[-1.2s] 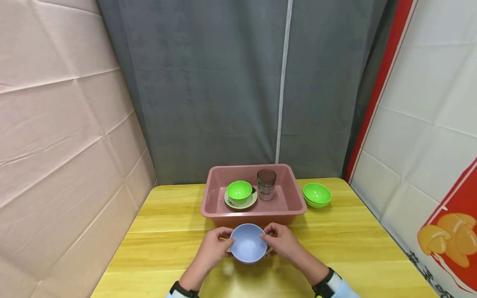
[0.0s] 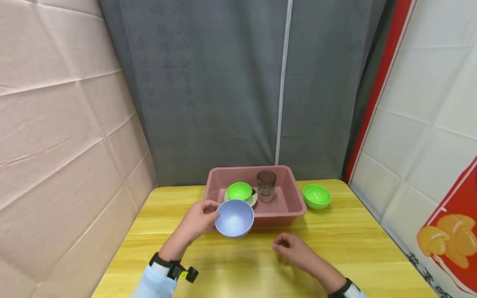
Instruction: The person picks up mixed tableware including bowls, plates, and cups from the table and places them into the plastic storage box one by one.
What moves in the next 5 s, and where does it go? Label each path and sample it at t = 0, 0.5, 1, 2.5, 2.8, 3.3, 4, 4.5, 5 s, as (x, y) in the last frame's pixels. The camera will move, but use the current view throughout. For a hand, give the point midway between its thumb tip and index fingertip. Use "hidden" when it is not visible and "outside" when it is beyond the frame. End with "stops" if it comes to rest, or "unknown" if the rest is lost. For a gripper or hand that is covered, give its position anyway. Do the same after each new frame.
light blue bowl: (234, 219) (234, 195) (239, 186) (240, 189) stops
left hand: (221, 213) (220, 192) (226, 182) (226, 188) (226, 190) (225, 191) (225, 193) (228, 190) (225, 188)
right hand: (273, 249) (272, 254) (273, 255) (280, 257) (280, 258) (281, 259) (280, 261) (280, 260) (282, 255)

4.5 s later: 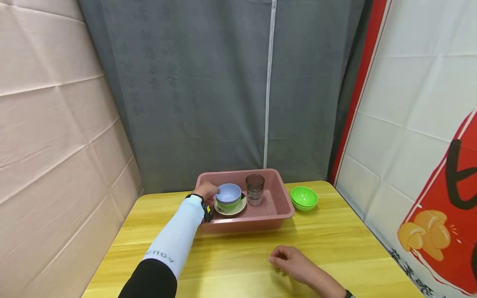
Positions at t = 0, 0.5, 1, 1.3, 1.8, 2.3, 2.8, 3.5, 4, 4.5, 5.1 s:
left hand: (217, 194) (214, 193) (207, 214) (206, 236) (205, 248) (206, 249) (206, 246) stops
right hand: (270, 262) (272, 257) (271, 253) (272, 251) (273, 251) (286, 239) (318, 205) (319, 201) stops

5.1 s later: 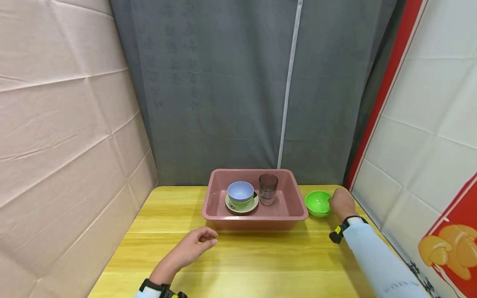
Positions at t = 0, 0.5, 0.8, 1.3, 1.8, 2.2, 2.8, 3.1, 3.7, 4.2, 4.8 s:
green plastic bowl: (318, 202) (322, 200) (325, 196) (319, 197) (290, 209) (270, 219) (255, 229) (254, 231) (253, 231) (250, 229) (240, 211)
left hand: (216, 242) (215, 240) (213, 238) (211, 233) (218, 230) (231, 226) (239, 223) (240, 226) (239, 227) (237, 223) (226, 204)
right hand: (335, 204) (338, 199) (341, 196) (336, 197) (304, 205) (283, 213) (269, 223) (267, 225) (265, 226) (266, 227) (283, 244)

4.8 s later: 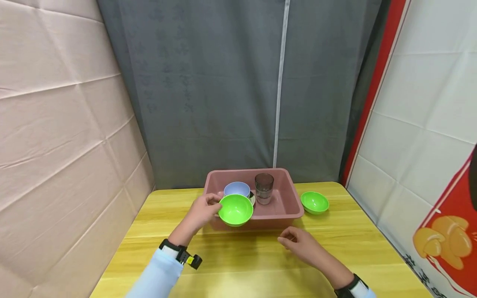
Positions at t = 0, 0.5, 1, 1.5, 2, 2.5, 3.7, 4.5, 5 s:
green plastic bowl: (236, 210) (234, 188) (238, 185) (237, 187) stops
left hand: (221, 205) (221, 184) (227, 184) (226, 187) (225, 190) (222, 191) (223, 190) (206, 221) (204, 241)
right hand: (279, 242) (287, 245) (289, 248) (289, 249) (290, 251) (290, 252) (290, 250) (290, 243) (289, 242)

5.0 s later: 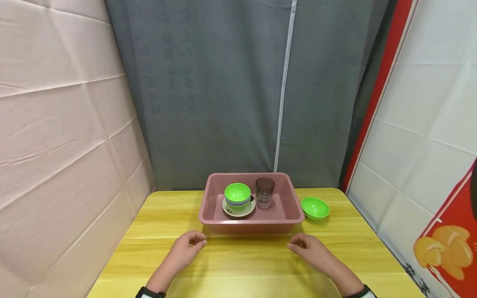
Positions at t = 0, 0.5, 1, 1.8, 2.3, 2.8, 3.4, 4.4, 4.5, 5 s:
green plastic bowl: (315, 209) (315, 209) (315, 209) (314, 208) (319, 208) (325, 208) (321, 211) (281, 236) (275, 239) (256, 248)
left hand: (204, 243) (205, 243) (207, 245) (205, 245) (204, 247) (203, 245) (204, 243) (216, 242) (219, 242) (233, 242)
right hand: (289, 247) (297, 243) (328, 218) (329, 211) unknown

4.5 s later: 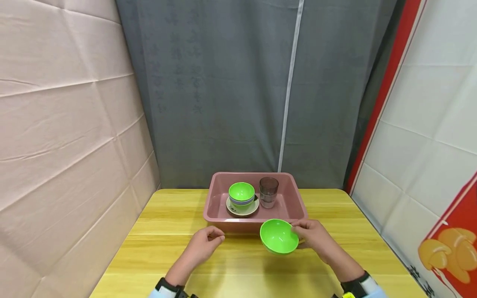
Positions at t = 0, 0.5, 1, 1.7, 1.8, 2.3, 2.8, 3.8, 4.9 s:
green plastic bowl: (279, 237) (260, 246) (256, 249) (255, 248) (255, 248) (252, 248) (246, 233) (241, 186) (242, 188)
left hand: (223, 239) (237, 240) (243, 245) (242, 245) (242, 245) (239, 245) (234, 227) (230, 183) (228, 188)
right hand: (290, 230) (273, 240) (269, 244) (267, 243) (267, 243) (268, 241) (282, 246) (287, 255) (294, 260)

